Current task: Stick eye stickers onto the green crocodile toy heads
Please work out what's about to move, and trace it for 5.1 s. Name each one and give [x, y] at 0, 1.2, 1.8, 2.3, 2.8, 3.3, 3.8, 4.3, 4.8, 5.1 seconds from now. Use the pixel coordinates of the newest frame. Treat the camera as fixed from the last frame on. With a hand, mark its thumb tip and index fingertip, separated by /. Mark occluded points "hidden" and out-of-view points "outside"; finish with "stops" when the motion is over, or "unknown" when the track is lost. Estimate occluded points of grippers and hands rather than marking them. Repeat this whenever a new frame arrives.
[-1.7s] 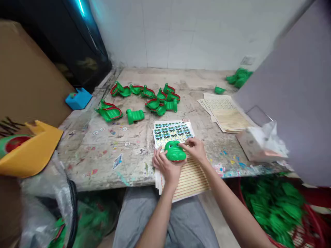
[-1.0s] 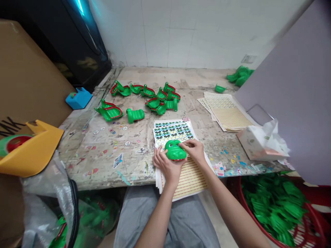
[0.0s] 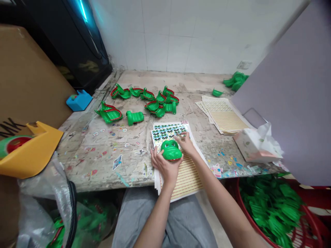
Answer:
left hand: [180, 155]/[164, 151] [182, 154]/[165, 152] [171, 154]/[165, 152] [173, 155]/[165, 153] [182, 155]/[165, 152] [182, 154]/[165, 152] [181, 154]/[164, 151] stops
right hand: [177, 135]/[181, 134] [170, 134]/[176, 134] [171, 154]/[174, 156] [172, 154]/[184, 148] [176, 131]/[179, 133] [177, 133]/[179, 134] [176, 133]/[179, 134] [175, 134]/[178, 135] [182, 147]/[181, 146] [181, 153]/[180, 152]

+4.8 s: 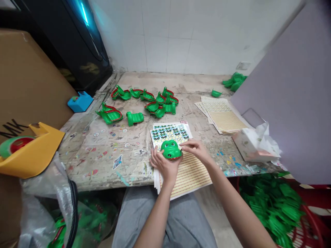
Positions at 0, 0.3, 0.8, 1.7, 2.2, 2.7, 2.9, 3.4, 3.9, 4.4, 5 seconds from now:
green crocodile toy head: [112, 116] [112, 116] [112, 116] [112, 116] [112, 116] [112, 116] [113, 115] [130, 152] [168, 153] stops
small metal tweezers: hidden hidden hidden hidden hidden hidden hidden [175, 158] [188, 153] [185, 145] hidden
right hand: [181, 146]/[181, 146] [180, 152]/[179, 151] [180, 151]/[190, 144] [181, 143]/[182, 146] [179, 146]/[180, 147] [178, 146]/[179, 148] [178, 146]/[178, 147] [166, 151]/[167, 145] [175, 151]/[179, 159] [175, 148]/[181, 154] [178, 126]/[180, 128]

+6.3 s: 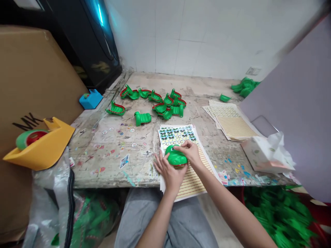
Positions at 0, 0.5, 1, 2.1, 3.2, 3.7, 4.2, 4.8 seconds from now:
right hand: [173, 147]/[183, 148] [175, 147]/[180, 148] [174, 148]/[180, 149] [173, 146]/[174, 145] [191, 133]/[190, 134] [188, 129]/[189, 130] stops

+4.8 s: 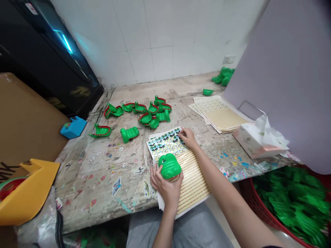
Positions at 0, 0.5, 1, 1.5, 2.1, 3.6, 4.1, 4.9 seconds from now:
left hand: [178, 170]/[162, 167] [179, 170]/[162, 167] [179, 170]/[162, 167] [179, 170]/[162, 167] [178, 170]/[162, 167] [173, 172]/[163, 167] [170, 172]/[163, 167] [179, 171]/[162, 167]
right hand: [179, 135]/[179, 135] [176, 139]/[179, 140] [172, 156]/[173, 155] [172, 157]/[174, 157] [176, 137]/[177, 137] [171, 173]/[179, 175] [169, 172]/[178, 176] [184, 139]/[186, 139]

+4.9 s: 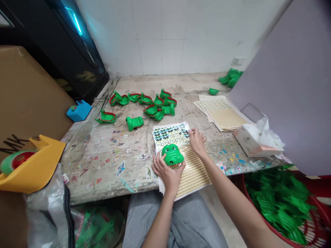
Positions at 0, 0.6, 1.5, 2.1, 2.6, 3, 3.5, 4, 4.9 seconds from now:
right hand: [188, 132]/[189, 133] [182, 131]/[184, 132] [181, 132]/[185, 132] [182, 158]/[181, 155] [185, 158]/[183, 156] [187, 157]/[187, 156] [183, 158]/[181, 157] [181, 157]/[181, 157] [176, 154]/[181, 158]

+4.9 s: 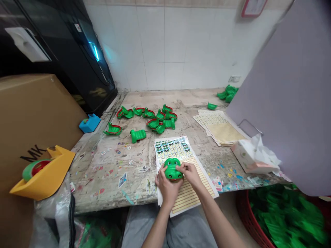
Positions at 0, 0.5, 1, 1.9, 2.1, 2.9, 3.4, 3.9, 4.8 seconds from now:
green crocodile toy head: [138, 135] [138, 135] [138, 135] [158, 176] [162, 170] [210, 173] [177, 167] [178, 173] [173, 171]
right hand: [174, 167]/[179, 171] [185, 155]/[184, 156] [185, 155]/[184, 154] [172, 183]/[165, 173] [175, 176]/[171, 165] [218, 176]/[213, 170] [186, 174]/[181, 164] [187, 161]/[178, 152] [179, 153]/[174, 151]

